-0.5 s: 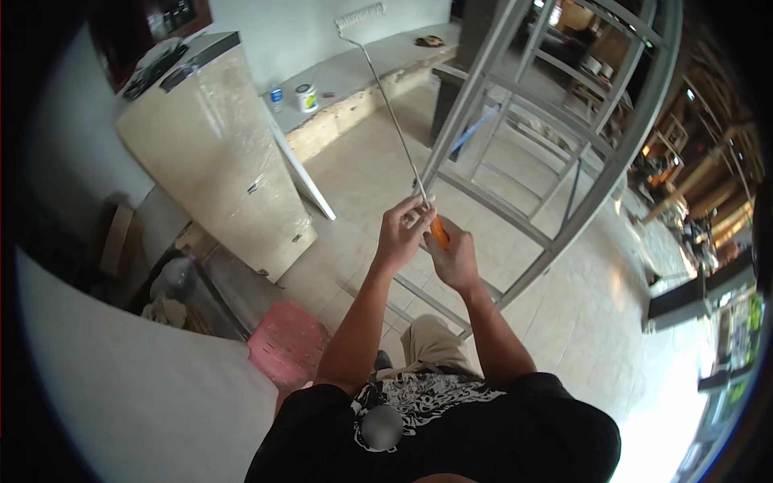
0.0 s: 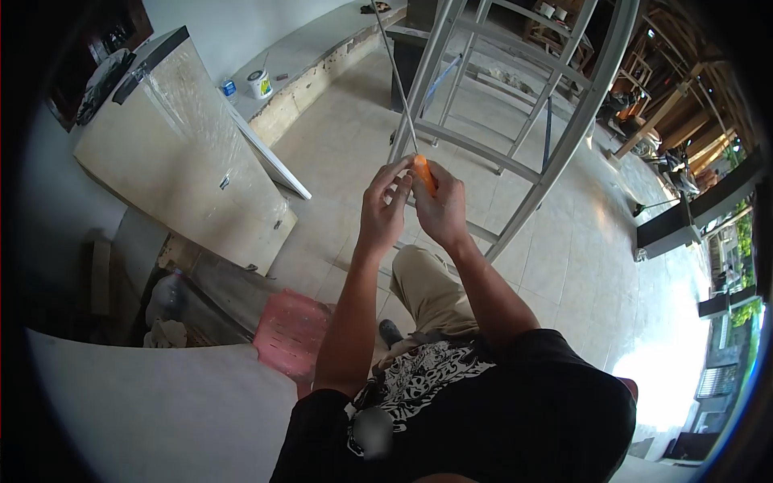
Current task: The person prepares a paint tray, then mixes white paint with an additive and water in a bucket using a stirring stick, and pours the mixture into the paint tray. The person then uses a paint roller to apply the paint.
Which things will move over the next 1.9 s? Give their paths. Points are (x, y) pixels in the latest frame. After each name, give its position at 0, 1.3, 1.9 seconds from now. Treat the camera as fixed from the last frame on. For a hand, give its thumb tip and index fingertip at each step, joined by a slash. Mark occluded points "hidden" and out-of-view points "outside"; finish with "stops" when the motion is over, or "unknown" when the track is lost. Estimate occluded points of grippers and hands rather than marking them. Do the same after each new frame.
left hand: (409, 175)/(411, 158) outside outside
right hand: (417, 178)/(417, 168) outside unknown

